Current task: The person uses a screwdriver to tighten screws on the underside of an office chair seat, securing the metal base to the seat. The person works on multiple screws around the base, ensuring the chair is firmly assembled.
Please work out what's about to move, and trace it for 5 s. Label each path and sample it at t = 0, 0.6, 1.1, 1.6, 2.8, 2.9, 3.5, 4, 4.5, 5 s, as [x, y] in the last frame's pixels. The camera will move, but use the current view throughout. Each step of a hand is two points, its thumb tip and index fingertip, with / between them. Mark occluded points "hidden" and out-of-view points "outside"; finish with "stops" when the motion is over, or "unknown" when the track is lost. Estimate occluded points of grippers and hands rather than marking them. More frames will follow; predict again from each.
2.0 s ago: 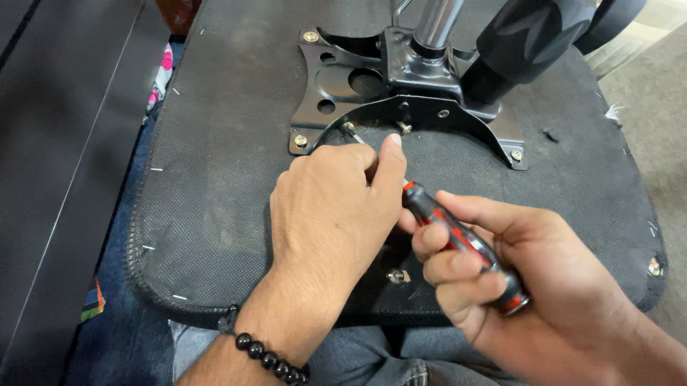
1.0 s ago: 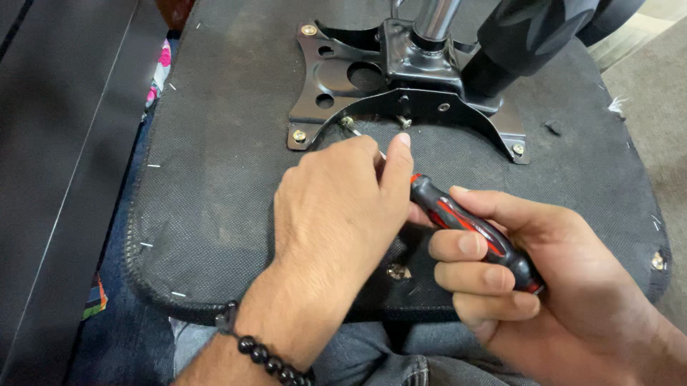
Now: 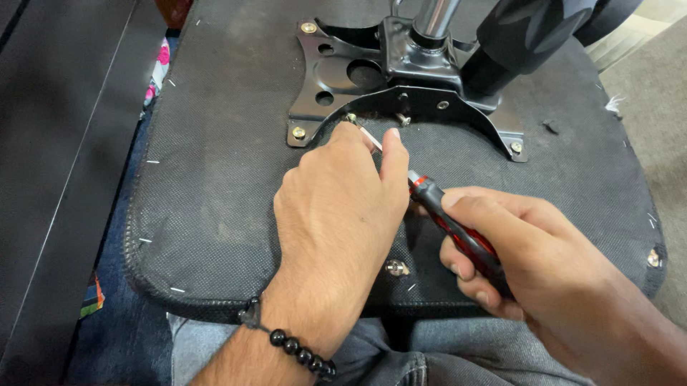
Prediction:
red and black screwdriver: [449, 222] [448, 209] [448, 208] [450, 210] [442, 223] [443, 220] [447, 230] [445, 212] [451, 206] [440, 212]
left hand: [394, 140]/[369, 165] [393, 137]/[357, 165] [403, 153]/[349, 151] [405, 152]/[350, 150] [404, 140]/[353, 132] [408, 139]/[351, 126] [402, 136]/[365, 159] [398, 150]/[356, 144] [396, 131]/[365, 135] [383, 136]/[352, 130]
right hand: [463, 207]/[456, 249] [425, 209]/[428, 217] [432, 219]/[429, 203] [432, 219]/[429, 205] [427, 253]/[455, 201] [423, 242]/[445, 199] [461, 196]/[432, 230] [428, 222]/[444, 226] [465, 181]/[440, 207] [418, 227]/[431, 225]

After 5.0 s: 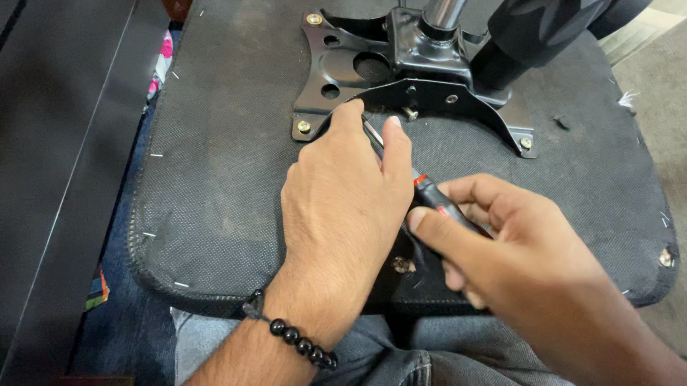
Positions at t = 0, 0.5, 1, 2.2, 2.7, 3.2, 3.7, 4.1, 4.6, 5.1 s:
red and black screwdriver: [447, 210] [459, 202] [447, 221] [441, 212] [445, 204] [443, 201] [449, 205] [450, 207] [458, 212] [457, 205]
left hand: [391, 130]/[358, 124] [402, 128]/[382, 166] [394, 129]/[380, 172] [384, 119]/[363, 141] [384, 125]/[366, 147] [387, 116]/[366, 147] [383, 128]/[366, 148] [382, 125]/[365, 146] [379, 122]/[364, 147] [385, 126]/[371, 146]
right hand: [424, 224]/[437, 223] [468, 162]/[441, 192] [447, 192]/[426, 225] [463, 179]/[410, 207] [426, 225]/[425, 205] [467, 195]/[395, 209] [442, 227]/[440, 227] [450, 184]/[428, 184] [480, 187]/[418, 219] [435, 223]/[441, 190]

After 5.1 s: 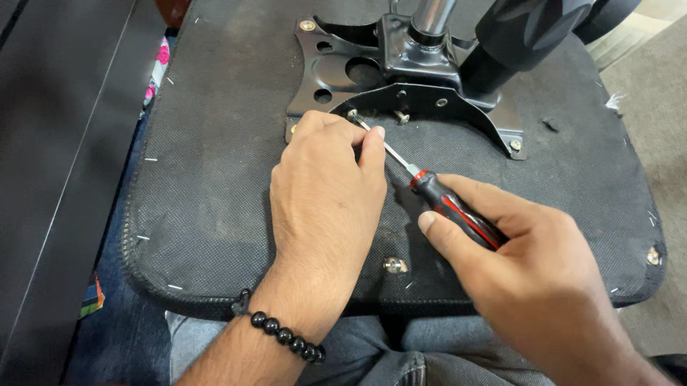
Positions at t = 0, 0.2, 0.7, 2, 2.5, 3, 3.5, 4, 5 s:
red and black screwdriver: [450, 206] [461, 199] [460, 200] [457, 207] [463, 193] [452, 202] [463, 201] [464, 189] [474, 180]
left hand: [379, 130]/[365, 149] [381, 130]/[366, 148] [381, 129]/[368, 145] [383, 137]/[366, 157] [386, 130]/[370, 156] [387, 135]/[372, 158] [390, 128]/[374, 155] [391, 134]/[374, 158] [393, 137]/[377, 154]
right hand: [429, 223]/[434, 192] [488, 170]/[455, 193] [466, 182]/[451, 215] [451, 183]/[434, 188] [470, 152]/[430, 196] [435, 186]/[432, 190] [476, 175]/[431, 217] [459, 202]/[455, 203] [469, 205]/[467, 167]

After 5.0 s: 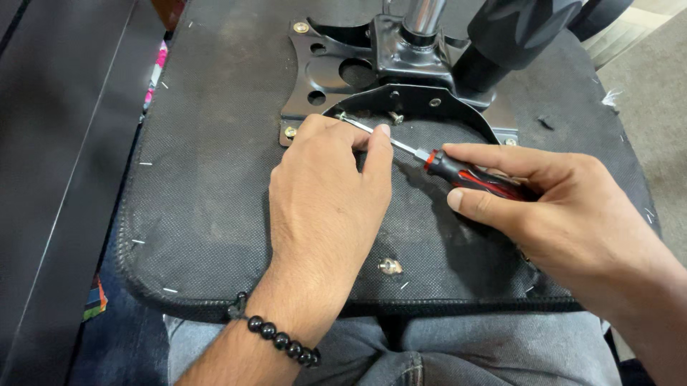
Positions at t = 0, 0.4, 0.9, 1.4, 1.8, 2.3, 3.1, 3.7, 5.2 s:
red and black screwdriver: [468, 177] [465, 194] [464, 175] [450, 204] [450, 203] [445, 208] [460, 188] [453, 185] [443, 209]
left hand: [384, 135]/[370, 152] [384, 129]/[366, 154] [381, 133]/[366, 159] [382, 127]/[363, 165] [383, 125]/[363, 164] [385, 130]/[364, 172] [383, 130]/[364, 171] [387, 133]/[366, 169] [383, 134]/[361, 172]
right hand: [463, 202]/[461, 163] [466, 158]/[444, 209] [448, 194]/[447, 159] [449, 169]/[433, 204] [453, 171]/[436, 198] [433, 186]/[429, 197] [456, 163]/[419, 182] [419, 192]/[433, 171] [463, 204]/[447, 212]

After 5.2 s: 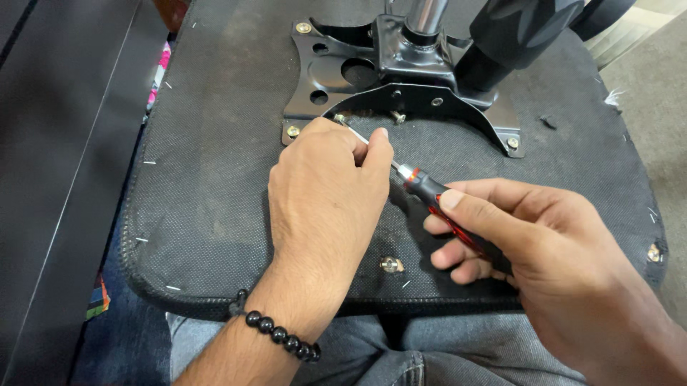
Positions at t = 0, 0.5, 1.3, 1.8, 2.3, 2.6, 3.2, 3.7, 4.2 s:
red and black screwdriver: [444, 208] [447, 211] [443, 211] [441, 208] [440, 202] [445, 201] [467, 181] [468, 182] [464, 195]
left hand: [384, 133]/[362, 170] [387, 128]/[367, 170] [386, 127]/[363, 170] [386, 131]/[366, 174] [386, 123]/[367, 159] [388, 127]/[368, 164] [391, 124]/[373, 162] [386, 136]/[371, 167] [388, 129]/[371, 168]
right hand: [465, 203]/[449, 211] [451, 194]/[427, 219] [458, 191]/[399, 215] [451, 192]/[428, 203] [476, 193]/[408, 212] [454, 207]/[445, 233] [503, 153]/[432, 176] [481, 172]/[461, 185] [467, 167]/[428, 197]

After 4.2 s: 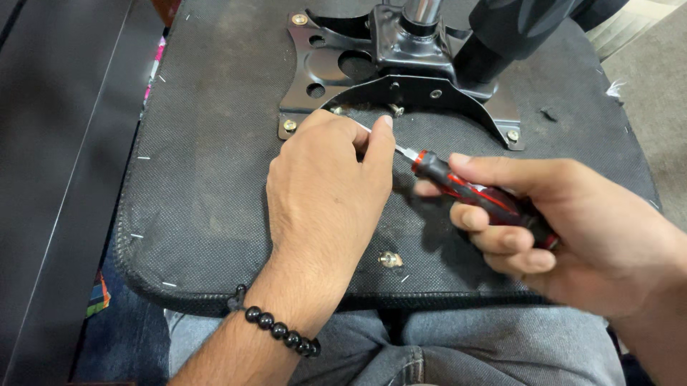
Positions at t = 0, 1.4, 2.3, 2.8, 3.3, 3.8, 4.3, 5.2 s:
red and black screwdriver: [464, 188] [471, 169] [464, 183] [469, 170] [464, 184] [449, 194] [455, 199] [452, 203]
right hand: [467, 159]/[427, 191] [500, 143]/[432, 172] [468, 152]/[454, 180] [443, 190]/[444, 152] [460, 152]/[452, 191] [443, 197]/[439, 178] [460, 167]/[439, 194] [449, 171]/[426, 204]

